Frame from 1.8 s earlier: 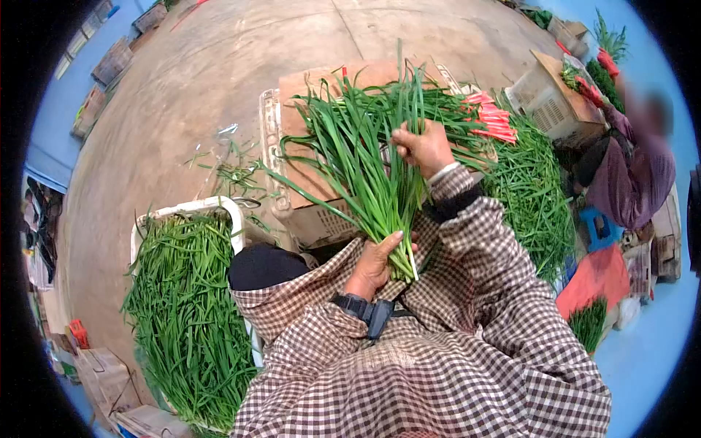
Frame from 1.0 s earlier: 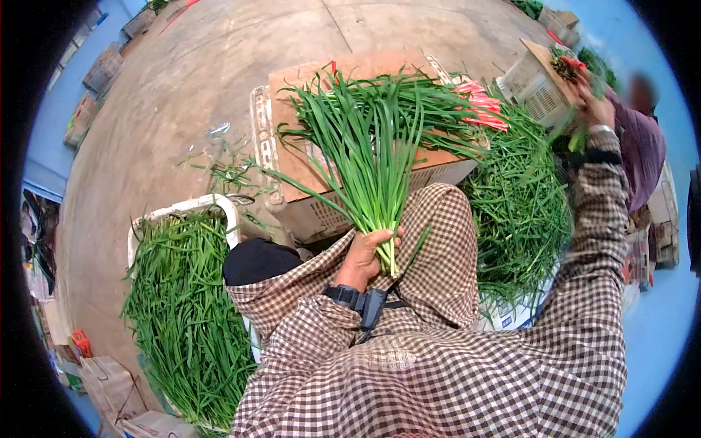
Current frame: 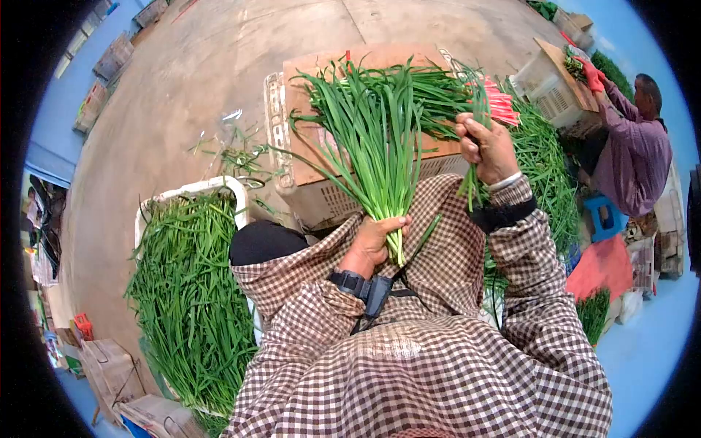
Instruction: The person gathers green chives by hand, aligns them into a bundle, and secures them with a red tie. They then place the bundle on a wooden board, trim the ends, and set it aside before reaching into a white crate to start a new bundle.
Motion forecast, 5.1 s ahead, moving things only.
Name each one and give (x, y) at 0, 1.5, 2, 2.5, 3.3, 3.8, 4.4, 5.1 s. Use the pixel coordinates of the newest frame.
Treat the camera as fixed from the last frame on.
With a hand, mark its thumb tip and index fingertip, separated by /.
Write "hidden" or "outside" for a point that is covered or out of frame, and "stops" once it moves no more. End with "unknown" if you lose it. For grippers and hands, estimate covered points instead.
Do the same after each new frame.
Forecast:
bunch of green chives: (375, 159) (343, 177) (358, 158) (366, 162) (367, 149) (363, 157) (361, 162) (368, 156)
left hand: (402, 215)/(405, 210) (395, 237)/(394, 210) (399, 216)/(399, 187) (379, 222)/(399, 206) (372, 185)/(399, 180) (383, 198)/(398, 190) (381, 205)/(398, 192) (393, 203)/(406, 192)
right hand: (469, 116)/(462, 116) (327, 271)/(319, 250) (400, 172)/(390, 168) (389, 183)/(383, 184) (388, 196)/(390, 188) (387, 198)/(389, 196) (398, 190)/(405, 179) (467, 146)/(457, 146)

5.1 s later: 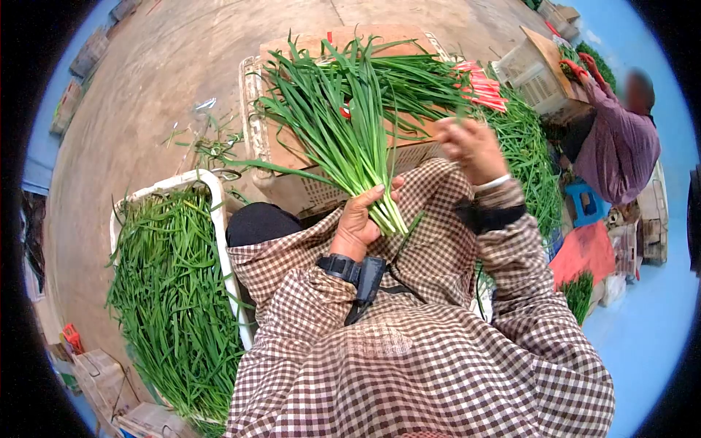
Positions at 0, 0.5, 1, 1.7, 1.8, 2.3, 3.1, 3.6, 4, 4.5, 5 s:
bunch of green chives: (350, 137) (351, 127) (369, 117) (371, 124) (373, 122) (369, 105) (374, 118) (377, 117) (374, 121) (367, 126) (373, 124)
single chive leaf: hidden hidden hidden hidden hidden hidden hidden (359, 172) (326, 252) (506, 79) hidden
left hand: (378, 183)/(390, 171) (393, 175)/(394, 167) (353, 157)/(351, 151) (374, 178)/(394, 181) (384, 179)/(398, 173) (392, 180)/(389, 173) (401, 176)/(405, 168) (378, 171)/(404, 170) (373, 167)/(400, 172) (386, 174)/(400, 172) (364, 171)/(393, 166)
right hand: (451, 122)/(440, 122) (396, 173)/(394, 137) (370, 131)/(350, 135) (375, 147)/(361, 149) (381, 143)/(368, 149) (382, 141)/(370, 142) (388, 168)/(395, 160) (371, 197)/(371, 183) (353, 264)/(349, 254) (499, 167)/(509, 156) (368, 191)/(365, 170)

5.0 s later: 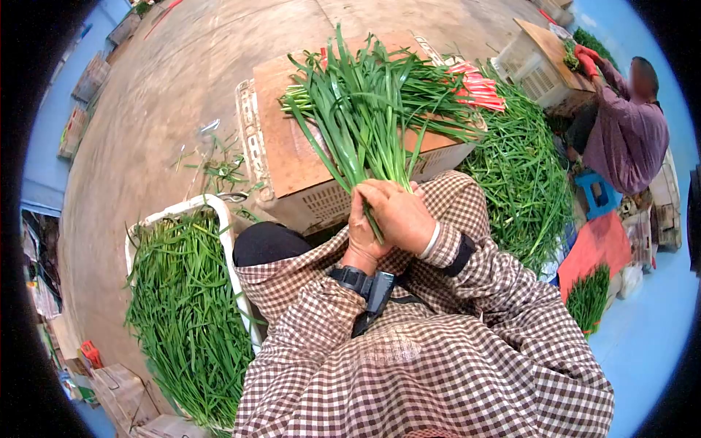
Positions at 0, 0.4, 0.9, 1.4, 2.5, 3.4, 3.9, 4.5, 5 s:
bunch of green chives: (369, 137) (359, 145) (365, 147) (362, 143) (367, 145) (378, 101) (295, 61) (431, 62) (535, 199)
left hand: (364, 184)/(394, 176) (363, 189)/(385, 179) (364, 188)/(389, 178) (371, 184)/(389, 175) (386, 187)/(402, 186) (352, 170)/(355, 140) (298, 68)/(291, 49) (375, 109)/(338, 46) (448, 231)/(448, 207)
right hand: (369, 204)/(365, 184) (387, 182)/(385, 155) (400, 167)/(403, 161) (396, 172)/(402, 165) (515, 185)/(522, 171) (365, 168)/(350, 143) (289, 125)/(286, 72) (407, 64)/(400, 40) (512, 206)/(496, 189)

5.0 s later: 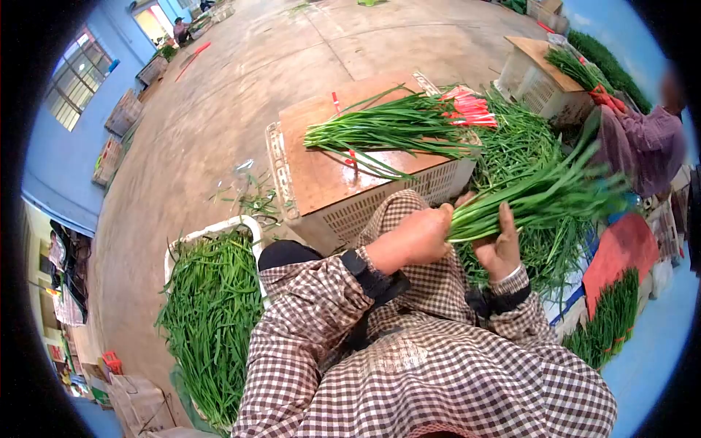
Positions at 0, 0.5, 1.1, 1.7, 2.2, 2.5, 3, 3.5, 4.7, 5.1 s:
bunch of green chives: (520, 199) (465, 240) (354, 87) (328, 112) (171, 393) stops
bunch of green chives: hidden hidden hidden hidden hidden hidden (156, 399) (190, 379) stops
left hand: (439, 238)/(438, 216) (381, 248)/(385, 232) (318, 147)/(305, 149) (342, 140)/(342, 140) (340, 145)/(343, 153) (332, 139)/(336, 146) (170, 364)/(160, 347) (220, 410)/(188, 402) (217, 415)/(209, 409) (215, 412)/(209, 410)
right hand: (494, 208)/(480, 195) (404, 270)/(398, 210) (384, 100)/(379, 89) (359, 121)/(347, 117) (344, 138)/(332, 114) (341, 123)/(332, 102) (355, 114)/(349, 106) (285, 216)/(285, 201) (247, 254)/(245, 243) (196, 354)/(180, 352)

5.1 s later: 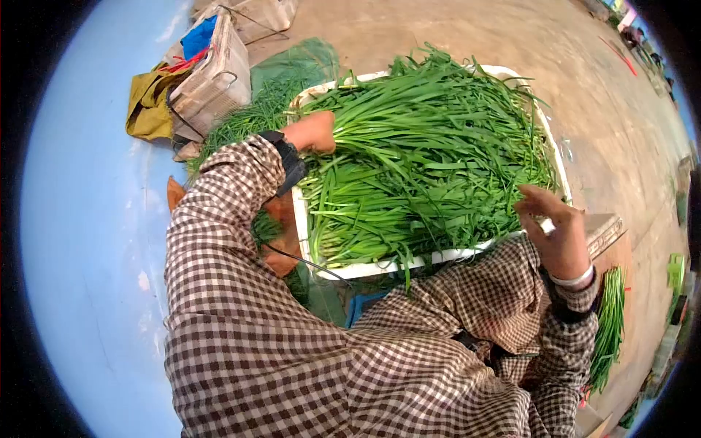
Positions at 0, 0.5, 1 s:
bunch of green chives: (389, 109) (392, 114) (420, 104)
left hand: (327, 145)/(323, 132) (328, 140)/(331, 119) (349, 124)/(350, 119)
right hand: (528, 218)/(528, 186) (503, 221)/(503, 199) (379, 148)/(395, 77)

